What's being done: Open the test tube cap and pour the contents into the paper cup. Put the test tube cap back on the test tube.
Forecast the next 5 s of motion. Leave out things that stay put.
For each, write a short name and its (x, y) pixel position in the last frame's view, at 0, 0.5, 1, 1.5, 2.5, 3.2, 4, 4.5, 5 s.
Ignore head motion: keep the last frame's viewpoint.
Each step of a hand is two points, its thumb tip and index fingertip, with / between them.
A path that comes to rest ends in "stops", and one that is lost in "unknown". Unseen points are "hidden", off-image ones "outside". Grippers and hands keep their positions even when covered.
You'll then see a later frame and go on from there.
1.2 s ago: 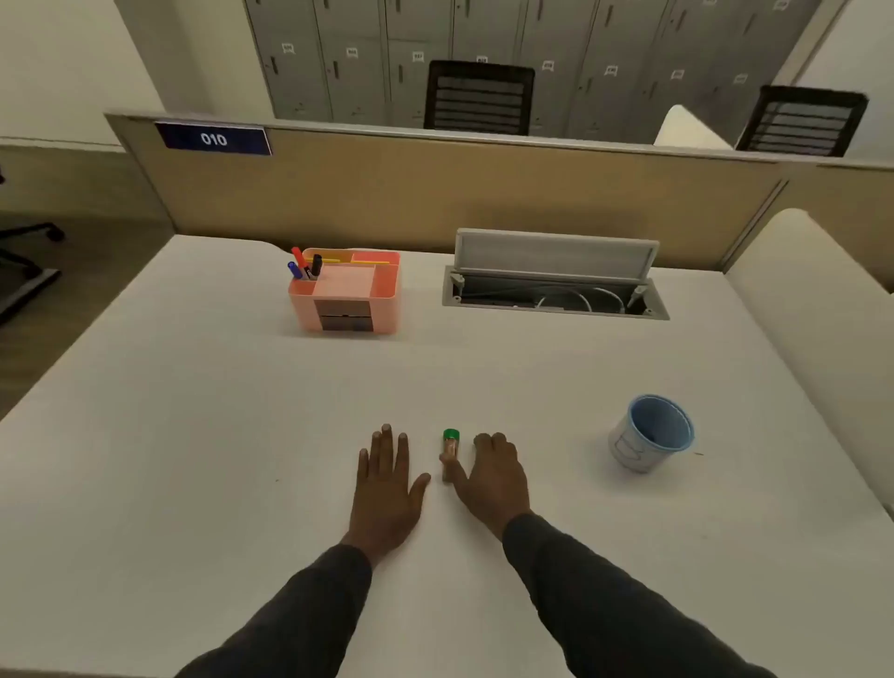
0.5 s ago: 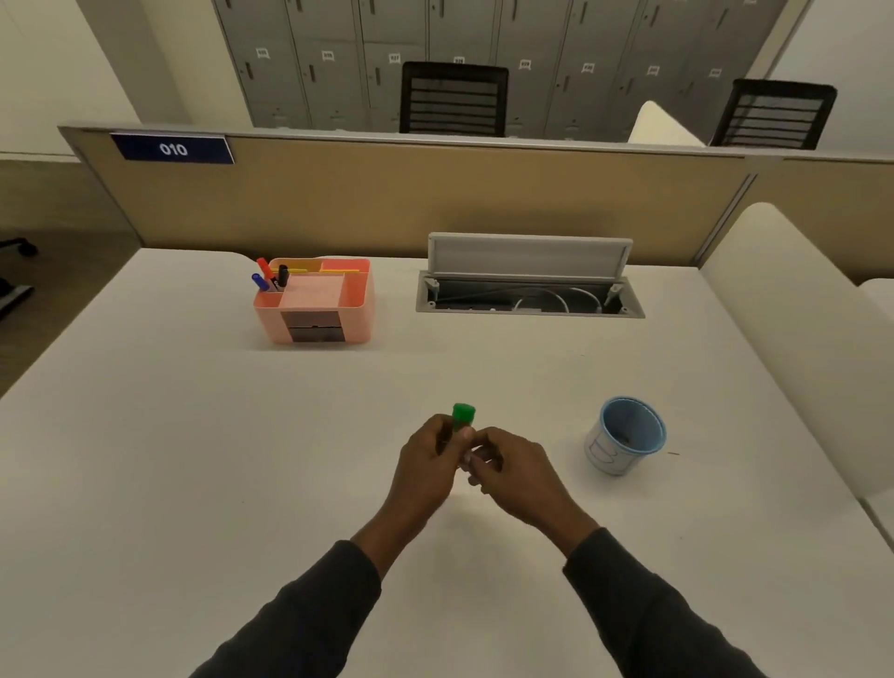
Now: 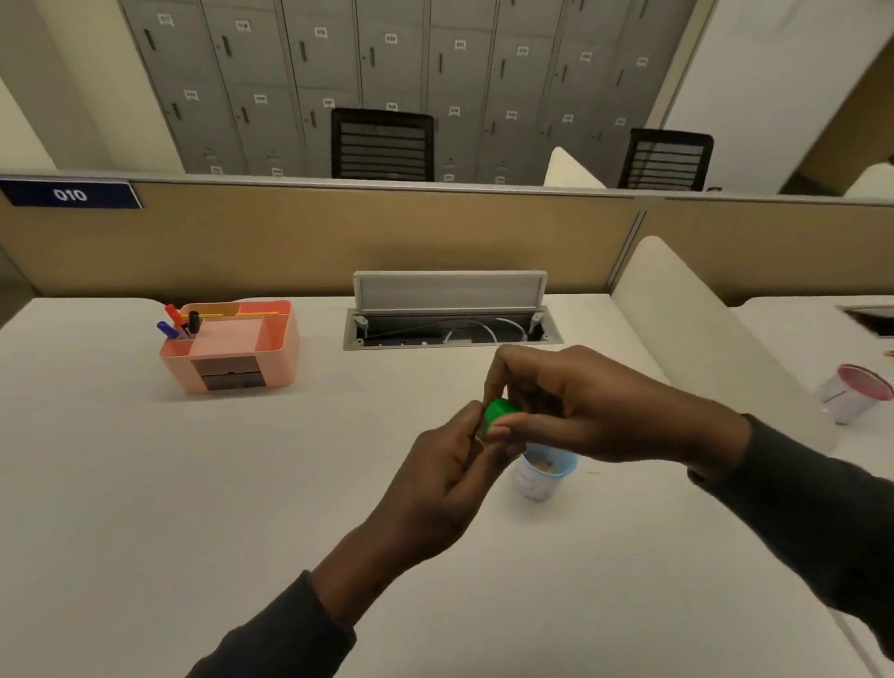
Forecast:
small clear test tube: (482, 435) (543, 433) (537, 422) (537, 406) hidden (539, 417) (433, 424) (353, 441) (323, 451)
green test tube cap: (499, 412) (562, 407) (567, 375) (566, 386) (593, 501) (594, 470) (476, 413) (393, 428) (366, 438)
left hand: (516, 435)/(513, 437) (580, 432)/(580, 428) (562, 432)/(552, 451) (541, 422)/(551, 427) (549, 449)/(557, 424) (546, 419)/(541, 407) (429, 426)/(432, 417) (352, 443)/(357, 430) (333, 461)/(321, 434)
right hand: (491, 421)/(491, 398) (557, 415)/(549, 390) (578, 375)/(576, 365) (581, 378)/(562, 380) (605, 495)/(589, 495) (601, 474)/(595, 468) (481, 433)/(471, 398) (395, 437)/(391, 415) (367, 413)/(364, 458)

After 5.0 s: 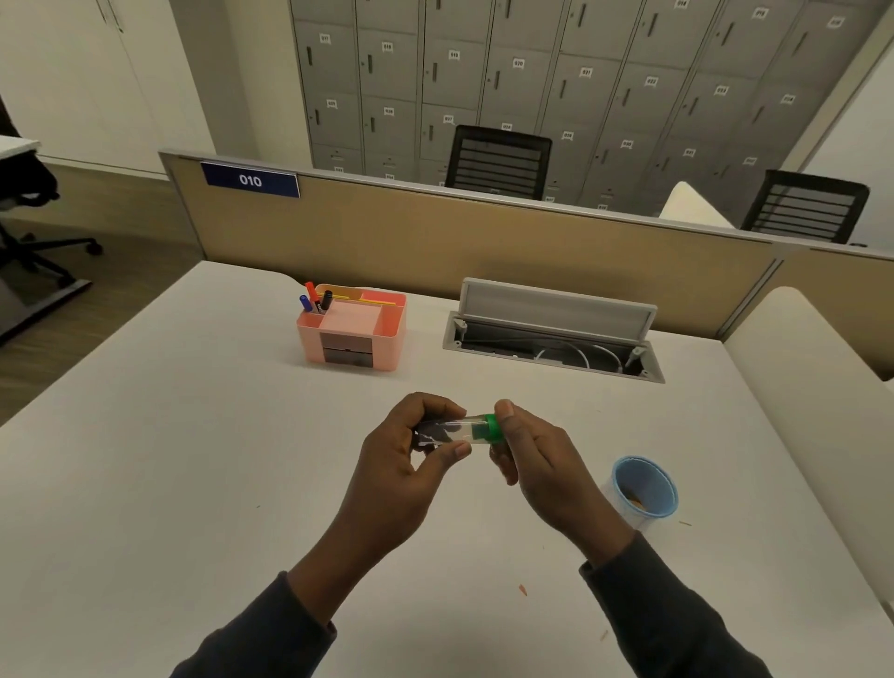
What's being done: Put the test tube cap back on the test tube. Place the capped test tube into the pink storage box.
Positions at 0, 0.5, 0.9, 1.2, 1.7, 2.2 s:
small clear test tube: (454, 432) (442, 432) (420, 396) (402, 381) (347, 316) (343, 320)
green test tube cap: (492, 429) (472, 422) (452, 395) (429, 383) (366, 318) (362, 320)
left hand: (463, 443)/(459, 415) (464, 434)/(450, 423) (400, 403)/(403, 380) (387, 387)/(394, 365) (333, 312)/(336, 305) (333, 318)/(333, 311)
right hand: (504, 405)/(490, 446) (484, 400)/(459, 453) (464, 384)/(443, 405) (439, 372)/(424, 392) (400, 487)/(426, 452) (397, 502)/(425, 457)

